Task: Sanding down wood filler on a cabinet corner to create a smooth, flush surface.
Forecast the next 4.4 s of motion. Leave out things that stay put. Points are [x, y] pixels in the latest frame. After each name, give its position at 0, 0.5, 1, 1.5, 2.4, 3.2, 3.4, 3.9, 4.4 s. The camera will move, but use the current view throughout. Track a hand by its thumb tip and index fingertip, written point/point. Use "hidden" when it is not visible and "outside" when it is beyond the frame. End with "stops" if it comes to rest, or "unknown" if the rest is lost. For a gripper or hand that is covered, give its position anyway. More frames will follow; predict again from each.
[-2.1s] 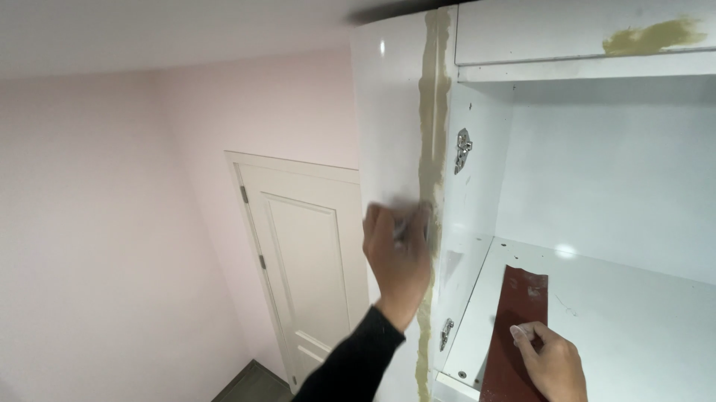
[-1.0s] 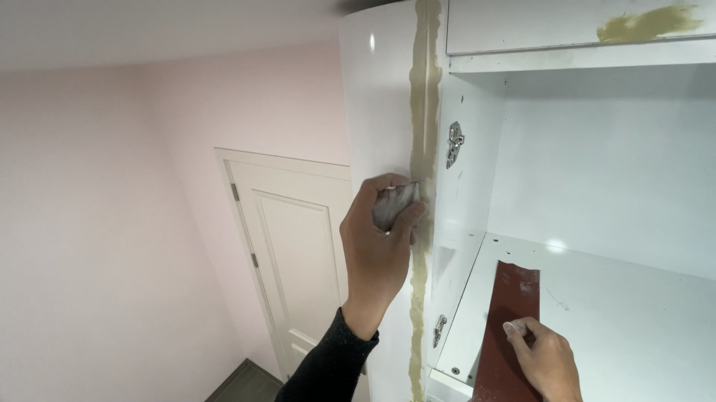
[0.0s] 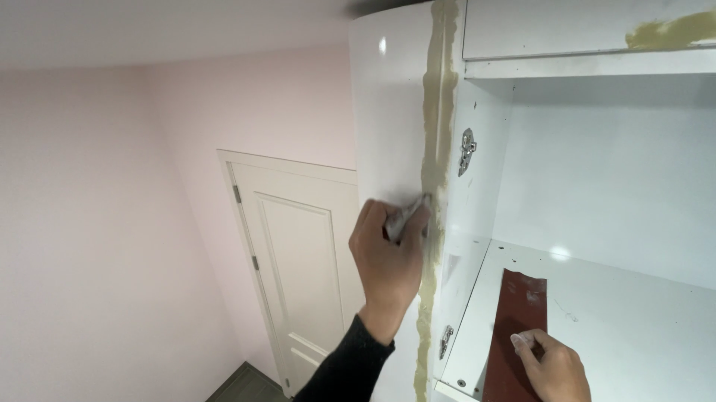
small folded dusty sandpaper: [406, 219] [410, 150] [407, 137] [413, 200] [419, 269] [415, 252] [415, 222] [401, 161] [397, 198]
left hand: [421, 204]/[398, 240] [431, 137]/[406, 173] [424, 127]/[403, 156] [429, 189]/[406, 222] [438, 258]/[427, 267] [438, 237]/[420, 267] [432, 206]/[410, 244] [420, 155]/[403, 182] [414, 192]/[402, 210]

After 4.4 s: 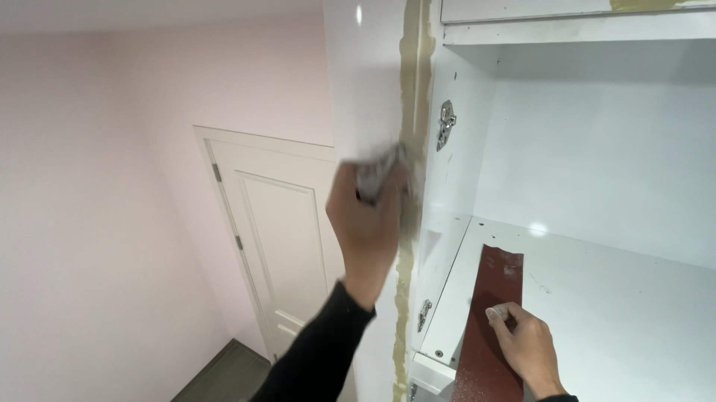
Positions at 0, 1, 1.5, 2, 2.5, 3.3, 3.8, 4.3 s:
small folded dusty sandpaper: [378, 174] [390, 205] [384, 151] [379, 146] [383, 206] [379, 206] [373, 187] [373, 178]
left hand: [395, 168]/[383, 187] [407, 192]/[379, 231] [406, 141]/[381, 174] [398, 135]/[371, 172] [401, 200]/[374, 229] [396, 196]/[372, 226] [392, 176]/[367, 206] [394, 166]/[365, 202]
right hand: [491, 313]/[492, 324] [499, 308]/[500, 316] [492, 312]/[492, 315] [491, 315]/[493, 318] [490, 318]/[491, 320] [490, 316]/[491, 324] [489, 313]/[493, 339] [486, 314]/[491, 324]

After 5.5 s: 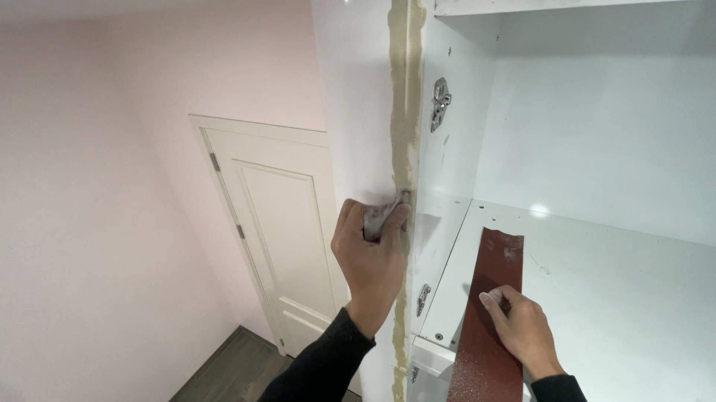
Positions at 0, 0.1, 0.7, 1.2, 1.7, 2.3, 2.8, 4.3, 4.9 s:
small folded dusty sandpaper: [384, 216] [379, 165] [365, 167] [381, 221] [384, 203] [366, 132] [378, 203] [363, 109] [377, 183]
left hand: [402, 206]/[385, 234] [397, 150]/[372, 187] [382, 150]/[364, 189] [395, 210]/[380, 239] [403, 181]/[382, 226] [385, 116]/[371, 158] [395, 191]/[377, 218] [383, 96]/[358, 141] [386, 171]/[371, 208]

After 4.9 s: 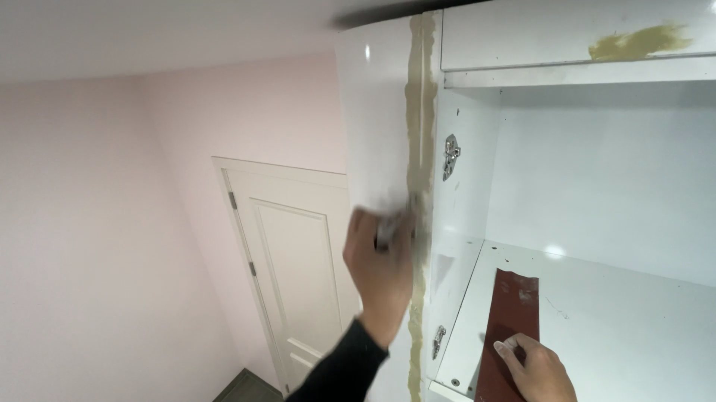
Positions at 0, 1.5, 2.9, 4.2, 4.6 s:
small folded dusty sandpaper: [394, 224] [405, 242] [405, 192] [408, 191] [418, 215]
left hand: [402, 213]/[388, 247] [423, 223]/[403, 262] [422, 176]/[398, 209] [424, 173]/[396, 214] [431, 200]/[408, 236]

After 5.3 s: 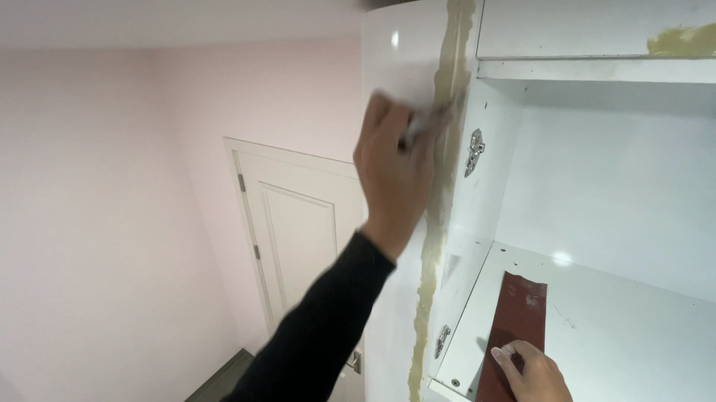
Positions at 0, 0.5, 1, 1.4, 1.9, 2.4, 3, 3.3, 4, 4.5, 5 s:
small folded dusty sandpaper: [425, 123] [415, 212] [412, 268] [406, 370] outside outside [448, 383] [471, 263] [444, 183] [463, 165] [439, 211]
left hand: [441, 110]/[408, 144] [419, 196]/[411, 224] [431, 265]/[416, 270] [421, 367]/[420, 372] outside outside [434, 383]/[425, 387] [469, 357]/[398, 286] [438, 341]/[411, 292] [434, 347]/[411, 298] [440, 354]/[387, 297]
right hand: [496, 350]/[503, 358] [497, 351]/[503, 360] [497, 344]/[501, 356] outside/[440, 381] outside outside [444, 378]/[442, 380] [464, 267]/[463, 256] [446, 165]/[441, 187] [445, 152]/[448, 167] [427, 203]/[427, 210]

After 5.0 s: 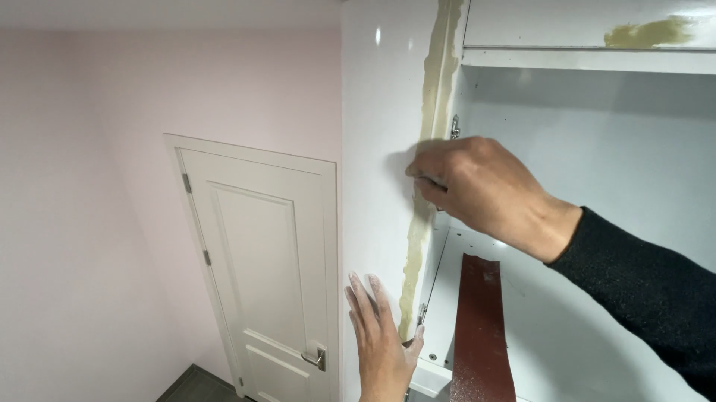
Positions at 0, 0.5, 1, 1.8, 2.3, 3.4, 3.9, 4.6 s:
small folded dusty sandpaper: [432, 186] [440, 169] [457, 141] [436, 189] [450, 157] [462, 127] [462, 136] [458, 132]
left hand: [422, 327]/[372, 278] [421, 327]/[371, 278] [421, 327]/[372, 279] [424, 329]/[376, 279] [425, 330]/[376, 281] [423, 330]/[373, 279] [438, 280]/[368, 216] [433, 278]/[367, 217]
right hand: [420, 179]/[420, 186] [423, 157]/[432, 180] [433, 132]/[437, 134] [420, 190]/[418, 198] [430, 151]/[430, 147] [438, 119]/[439, 113] [438, 126]/[440, 131] [430, 124]/[437, 129]

